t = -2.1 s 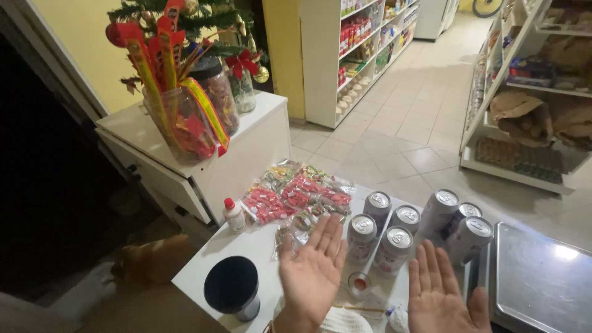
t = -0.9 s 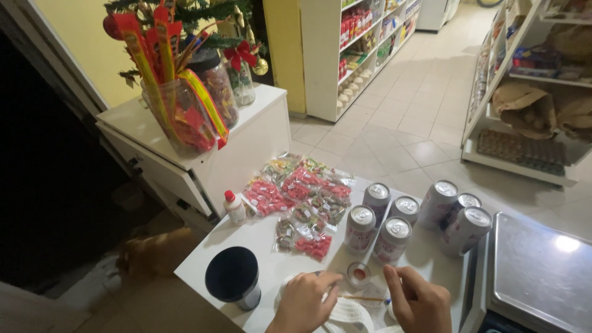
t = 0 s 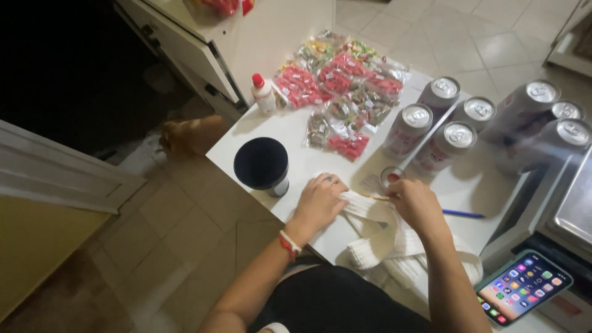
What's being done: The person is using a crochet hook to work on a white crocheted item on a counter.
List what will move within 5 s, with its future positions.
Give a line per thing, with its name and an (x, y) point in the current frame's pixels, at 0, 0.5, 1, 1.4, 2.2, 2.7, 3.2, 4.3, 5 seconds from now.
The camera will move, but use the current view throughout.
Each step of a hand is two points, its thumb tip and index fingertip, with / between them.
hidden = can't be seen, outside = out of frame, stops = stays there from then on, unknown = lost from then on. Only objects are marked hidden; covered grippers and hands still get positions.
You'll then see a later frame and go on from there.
gold crochet hook: (380, 197) (374, 196) (396, 213) (405, 218) (463, 217) (427, 200) (396, 221) (471, 175) (521, 222)
white crocheted piece: (384, 236) (386, 239) (385, 247) (387, 247) (406, 265) (394, 241) (351, 208) (428, 220) (435, 244)
left hand: (346, 201)/(346, 191) (362, 207)/(350, 200) (379, 226)/(370, 221) (385, 236)/(387, 232) (410, 226)/(420, 216) (390, 207)/(384, 212) (347, 219)/(365, 213) (424, 194)/(437, 177) (428, 199)/(425, 198)
right hand: (391, 200)/(386, 200) (384, 204)/(387, 199) (398, 221)/(401, 210) (413, 220)/(405, 215) (452, 215)/(443, 209) (418, 195)/(415, 195) (399, 216)/(394, 218) (476, 176)/(472, 177) (507, 207)/(525, 218)

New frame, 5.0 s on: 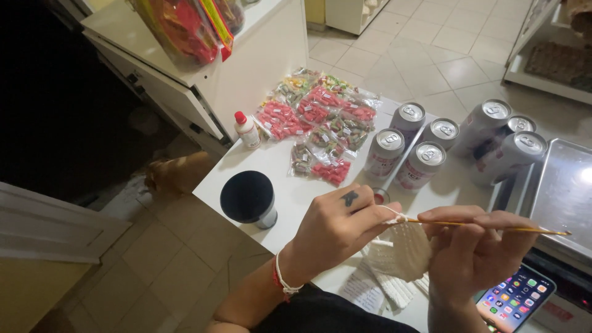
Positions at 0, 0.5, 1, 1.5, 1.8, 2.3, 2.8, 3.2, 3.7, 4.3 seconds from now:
gold crochet hook: (481, 226) (477, 266) (477, 277) (433, 252) (451, 232) (469, 220) (435, 233) (416, 227) (463, 223) (433, 207)
left hand: (397, 212)/(394, 211) (395, 211)/(389, 211) (392, 211)/(393, 210) (403, 232)/(405, 213) (402, 235)/(406, 207) (395, 231)/(395, 218) (392, 217)/(391, 201) (396, 230)/(401, 205) (391, 241)/(392, 233) (386, 242)/(390, 228)
right hand: (469, 213)/(484, 221) (466, 270)/(479, 262) (445, 280)/(480, 275) (415, 247)/(429, 253) (449, 236)/(461, 233) (470, 218)/(475, 219) (447, 238)/(472, 246) (431, 239)/(444, 243) (462, 225)/(471, 219) (439, 203)/(444, 204)

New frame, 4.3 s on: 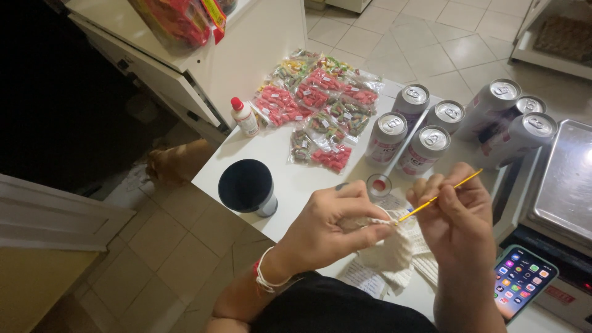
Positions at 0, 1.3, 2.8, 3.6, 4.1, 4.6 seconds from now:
gold crochet hook: (438, 196) (445, 248) (439, 199) (449, 216) (465, 214) (435, 203)
left hand: (388, 233)/(393, 219) (388, 204)/(388, 198) (395, 224)/(399, 206) (398, 229)/(402, 201) (393, 243)/(392, 237) (392, 244)/(393, 233)
right hand: (445, 192)/(450, 192) (453, 255)/(483, 267) (452, 193)/(455, 197) (452, 220)/(467, 214) (467, 217)/(477, 211) (440, 196)/(443, 196)

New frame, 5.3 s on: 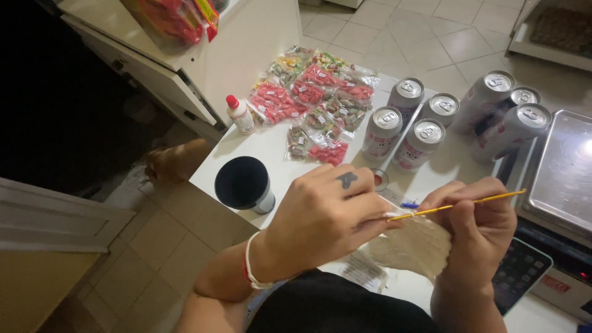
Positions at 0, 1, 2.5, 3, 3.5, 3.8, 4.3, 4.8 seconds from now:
gold crochet hook: (457, 205) (475, 249) (448, 224) (438, 214) (461, 211) (455, 204) (430, 199) (473, 207)
white crocheted piece: (412, 245) (405, 233) (408, 237) (395, 243) (388, 256) (382, 254) (397, 238) (402, 234)
left hand: (403, 221)/(380, 213) (384, 200)/(381, 195) (389, 206)/(383, 198) (395, 225)/(399, 197) (385, 237)/(383, 236) (381, 237)/(382, 232) (388, 220)/(391, 202) (388, 208)/(376, 199)
right hand: (463, 202)/(452, 205) (457, 246)/(485, 246) (454, 228)/(459, 224) (448, 222)/(460, 215) (462, 215)/(472, 206) (460, 203)/(463, 198) (436, 198)/(432, 199) (467, 202)/(475, 201)

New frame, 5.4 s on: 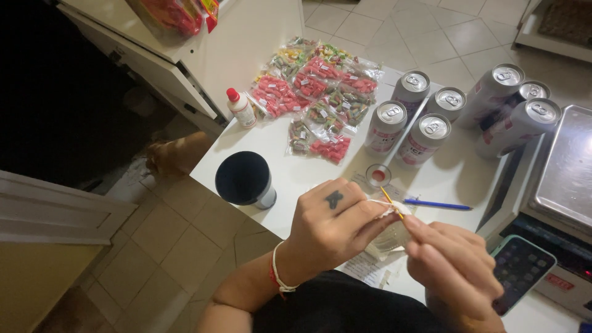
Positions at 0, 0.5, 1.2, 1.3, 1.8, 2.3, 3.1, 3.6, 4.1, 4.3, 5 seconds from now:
gold crochet hook: (421, 239) (463, 208) (441, 223) (418, 228) (458, 206) (462, 207) (453, 199) (482, 218) (435, 247) (419, 232) (461, 189)
white crocheted piece: (388, 237) (406, 236) (387, 228) (387, 230) (397, 240) (384, 249) (405, 241) (410, 237) (396, 237) (389, 237) (409, 237)
left hand: (397, 211)/(386, 208) (392, 219)/(393, 203) (389, 193)/(383, 185) (391, 194)/(385, 191) (393, 217)/(395, 206) (382, 231)/(384, 227) (393, 217)/(390, 203) (398, 210)/(381, 201) (397, 205)/(382, 200) (399, 211)/(395, 198) (391, 215)/(394, 201)
right hand: (413, 245)/(430, 249) (466, 208)/(473, 201) (444, 226)/(461, 232) (420, 225)/(438, 242) (460, 211)/(472, 202) (464, 210)/(470, 202) (455, 197)/(458, 199) (477, 216)/(487, 212) (426, 246)/(454, 253) (411, 235)/(425, 236) (469, 182)/(466, 190)

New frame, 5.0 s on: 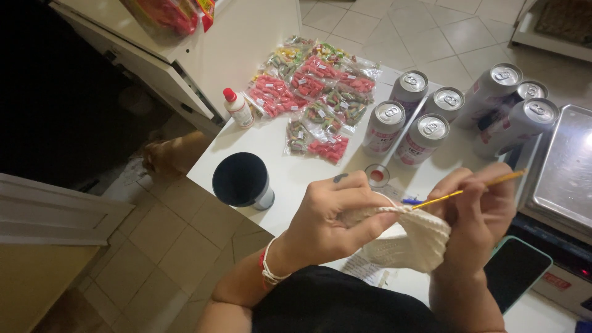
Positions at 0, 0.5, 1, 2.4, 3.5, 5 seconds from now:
gold crochet hook: (464, 191) (442, 236) (452, 217) (440, 202) (437, 255) (415, 235)
white crocheted piece: (413, 240) (397, 233) (399, 250) (409, 247) (396, 240) (388, 252)
left hand: (394, 218)/(397, 204) (394, 200)/(387, 196) (400, 227)/(408, 205) (396, 228)/(394, 212) (392, 205)/(376, 204) (395, 213)/(394, 209)
right hand: (473, 184)/(470, 192) (429, 228)/(436, 231) (454, 225)/(458, 213) (444, 198)/(444, 202) (425, 259)/(459, 268) (412, 243)/(423, 251)

